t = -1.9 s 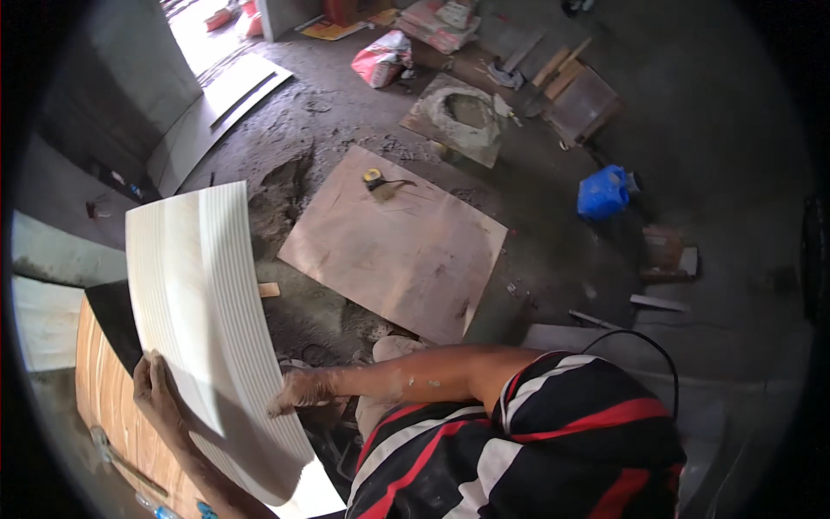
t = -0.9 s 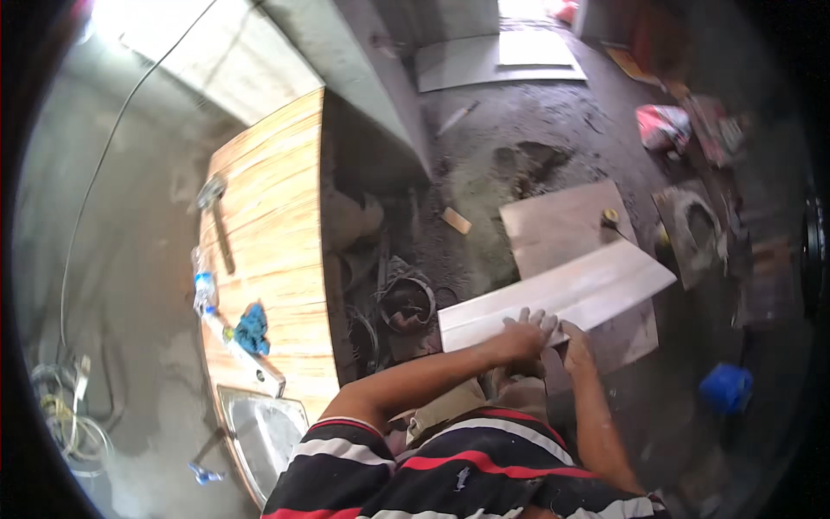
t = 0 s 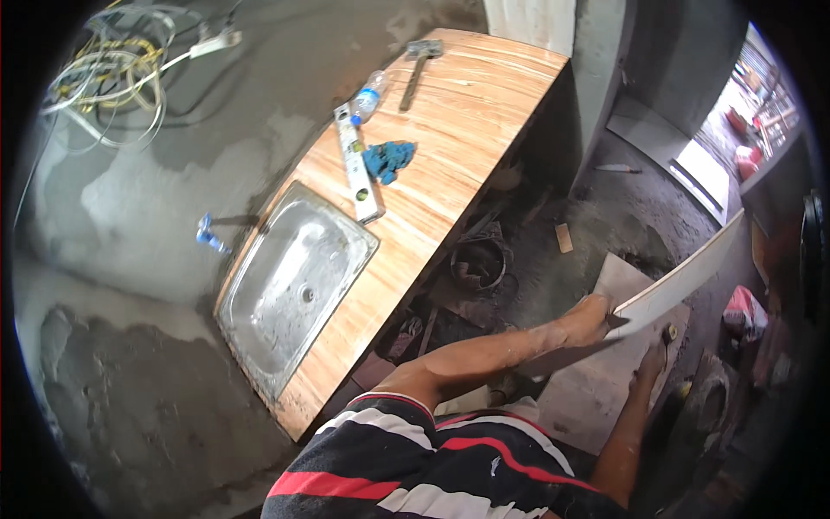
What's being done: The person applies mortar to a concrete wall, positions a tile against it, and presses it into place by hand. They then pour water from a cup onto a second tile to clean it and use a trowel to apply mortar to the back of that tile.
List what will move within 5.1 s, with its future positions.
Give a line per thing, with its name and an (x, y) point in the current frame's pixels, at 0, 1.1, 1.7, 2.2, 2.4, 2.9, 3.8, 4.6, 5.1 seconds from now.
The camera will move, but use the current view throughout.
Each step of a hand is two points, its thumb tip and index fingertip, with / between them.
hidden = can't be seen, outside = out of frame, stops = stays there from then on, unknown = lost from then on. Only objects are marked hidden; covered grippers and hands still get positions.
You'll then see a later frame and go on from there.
white rectangular tile: (648, 301) (366, 278) (344, 289) (317, 293) (329, 285) (315, 281) (315, 271) hidden hidden
left hand: (606, 323)/(615, 317) (328, 317)/(328, 309) (299, 312)/(305, 313) (283, 317)/(301, 311) (302, 332)/(317, 323) (290, 321)/(300, 314) (309, 272)/(298, 267) (624, 306)/(631, 292) (630, 347)/(641, 333)
right hand: (656, 336)/(651, 340) (384, 255)/(402, 259) (345, 258)/(367, 258) (333, 262)/(340, 261) (360, 258)/(366, 252) (424, 312)/(440, 308) (588, 470)/(590, 474) (571, 468)/(562, 474) (578, 472)/(570, 471)

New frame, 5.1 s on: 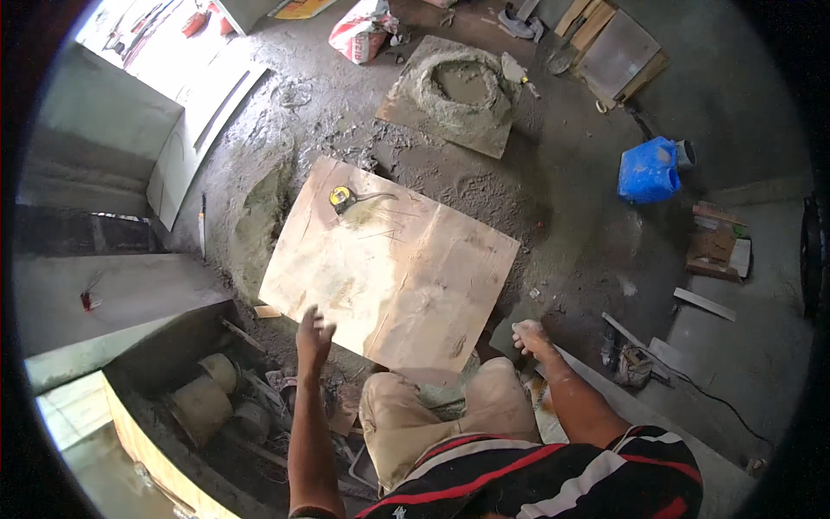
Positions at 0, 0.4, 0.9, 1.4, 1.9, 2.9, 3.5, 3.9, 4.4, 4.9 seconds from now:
plywood board: (386, 267) (386, 267) (386, 267) (374, 277) (380, 261) (389, 289) (370, 225) (447, 160) (615, 203) (697, 202)
yellow and black tape measure: (341, 199) (344, 215) (314, 280) (167, 483) hidden hidden hidden hidden hidden hidden
left hand: (330, 327)/(313, 308) (347, 205)/(345, 188) (321, 279)/(298, 268) (166, 474)/(156, 485) (191, 493)/(192, 498) (287, 317)/(289, 313) (252, 227)/(236, 202) (485, 107)/(451, 60) (702, 74)/(696, 76) (745, 58)/(741, 61)
right hand: (512, 327)/(512, 333) (502, 335)/(502, 337) (500, 315)/(502, 319) (462, 293)/(466, 298) (463, 302)/(473, 302) (510, 274)/(511, 288) (511, 285)/(497, 296) (539, 301)/(523, 307) (664, 268)/(647, 269) (710, 265)/(695, 263)

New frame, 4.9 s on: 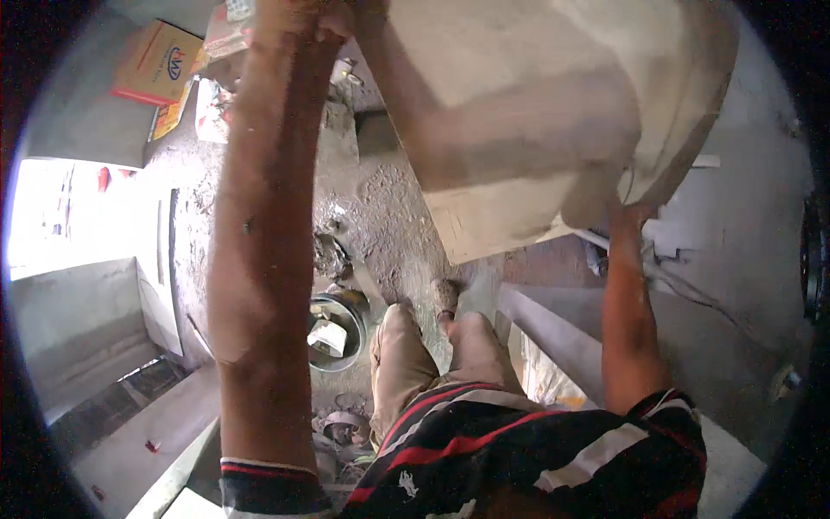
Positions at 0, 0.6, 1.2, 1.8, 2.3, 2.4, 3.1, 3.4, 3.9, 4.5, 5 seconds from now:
plywood board: (545, 110) outside (498, 36) outside outside outside outside outside outside outside hidden
left hand: outside outside (384, 29)/(384, 34) (388, 29)/(394, 33) outside outside outside outside outside (515, 9)/(514, 15) (516, 37)/(514, 42)
right hand: (632, 160)/(616, 163) (618, 163)/(603, 169) (615, 140)/(606, 148) (564, 32)/(565, 37) (561, 5)/(560, 9) (573, 1)/(573, 5) outside outside (525, 2)/(539, 17) (491, 24)/(493, 42) (382, 82)/(371, 88)

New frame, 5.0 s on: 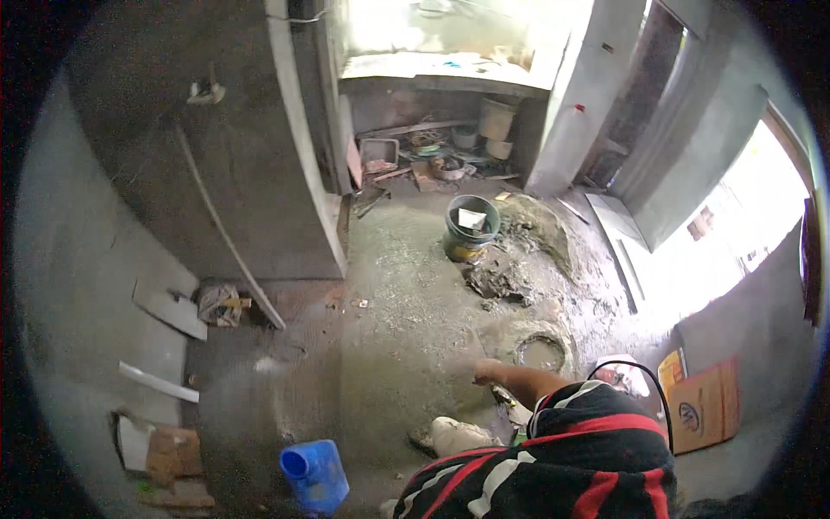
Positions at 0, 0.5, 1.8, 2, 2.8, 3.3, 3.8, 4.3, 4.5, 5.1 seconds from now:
left hand: (356, 462)/(356, 462) (341, 476)/(342, 477) (306, 354)/(305, 357) (322, 313)/(323, 317) (344, 244)/(341, 245) (381, 185)/(381, 187) (376, 125)/(377, 128) (392, 134)/(391, 139) (399, 133)/(398, 140) (441, 196)/(438, 201)
right hand: (475, 384)/(483, 378) (468, 396)/(477, 391) (463, 335)/(469, 337) (475, 310)/(479, 315) (468, 281)/(470, 288) (469, 273)/(469, 277) (495, 234)/(494, 237) (475, 199)/(475, 206) (470, 209)/(471, 215) (469, 232)/(475, 233)

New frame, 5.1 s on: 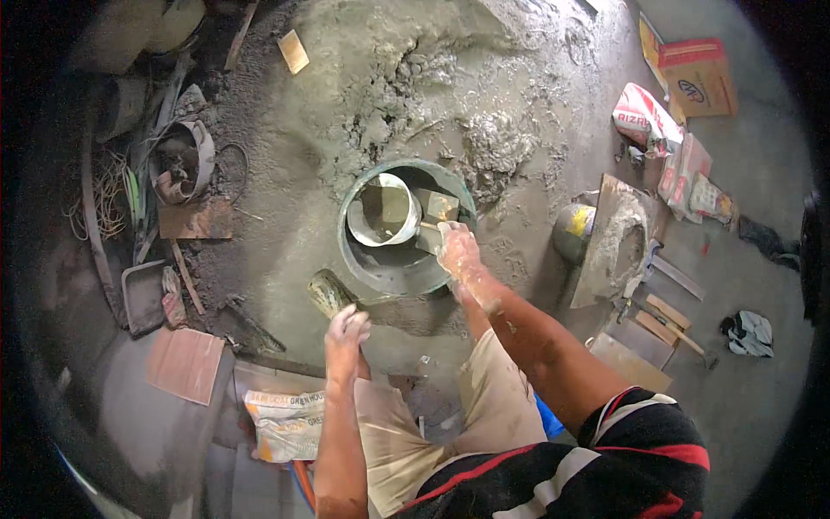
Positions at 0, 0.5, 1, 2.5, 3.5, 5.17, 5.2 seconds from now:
white plastic cup: (384, 210) (382, 213) (393, 239) (415, 236) (426, 269) (407, 235) (410, 236)
rectangular trowel with orange handle: (436, 221) (440, 218) (460, 266) (520, 309) hidden hidden hidden
left hand: (360, 318)/(354, 308) (393, 247)/(389, 241) (397, 265)/(388, 261) (423, 258)/(409, 252) (421, 278)/(403, 245) (372, 384)/(335, 375) (373, 383)/(336, 374)
right hand: (439, 246)/(442, 227) (427, 234)/(426, 228) (483, 281)/(489, 273) (537, 331)/(544, 325) (439, 284)/(444, 271) (413, 266)/(416, 265) (416, 266)/(418, 263)

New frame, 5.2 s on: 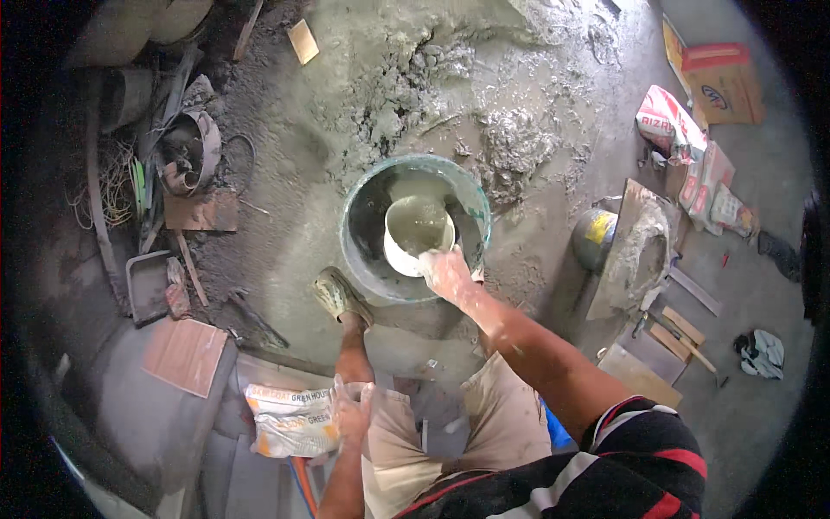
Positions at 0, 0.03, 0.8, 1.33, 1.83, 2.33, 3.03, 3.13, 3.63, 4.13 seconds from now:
white plastic cup: (419, 234) (422, 234) (473, 216) (428, 257) (417, 223) (414, 234) (425, 260) (424, 273) (491, 218) (437, 277)
left hand: (372, 389)/(335, 376) (373, 388)/(335, 375) (374, 384)/(342, 374) (370, 383)/(339, 375) (366, 387)/(336, 378) (366, 385)/(339, 378) (372, 385)/(342, 379) (371, 386)/(342, 380) (368, 386)/(341, 381) (260, 428)/(268, 426)
right hand: (423, 267)/(427, 266) (427, 267)/(429, 265) (520, 206)/(503, 203) (430, 290)/(433, 273) (412, 238)/(419, 232) (455, 224)/(436, 228) (455, 265)/(443, 264) (451, 287)/(442, 284) (535, 237)/(508, 224) (479, 269)/(453, 269)

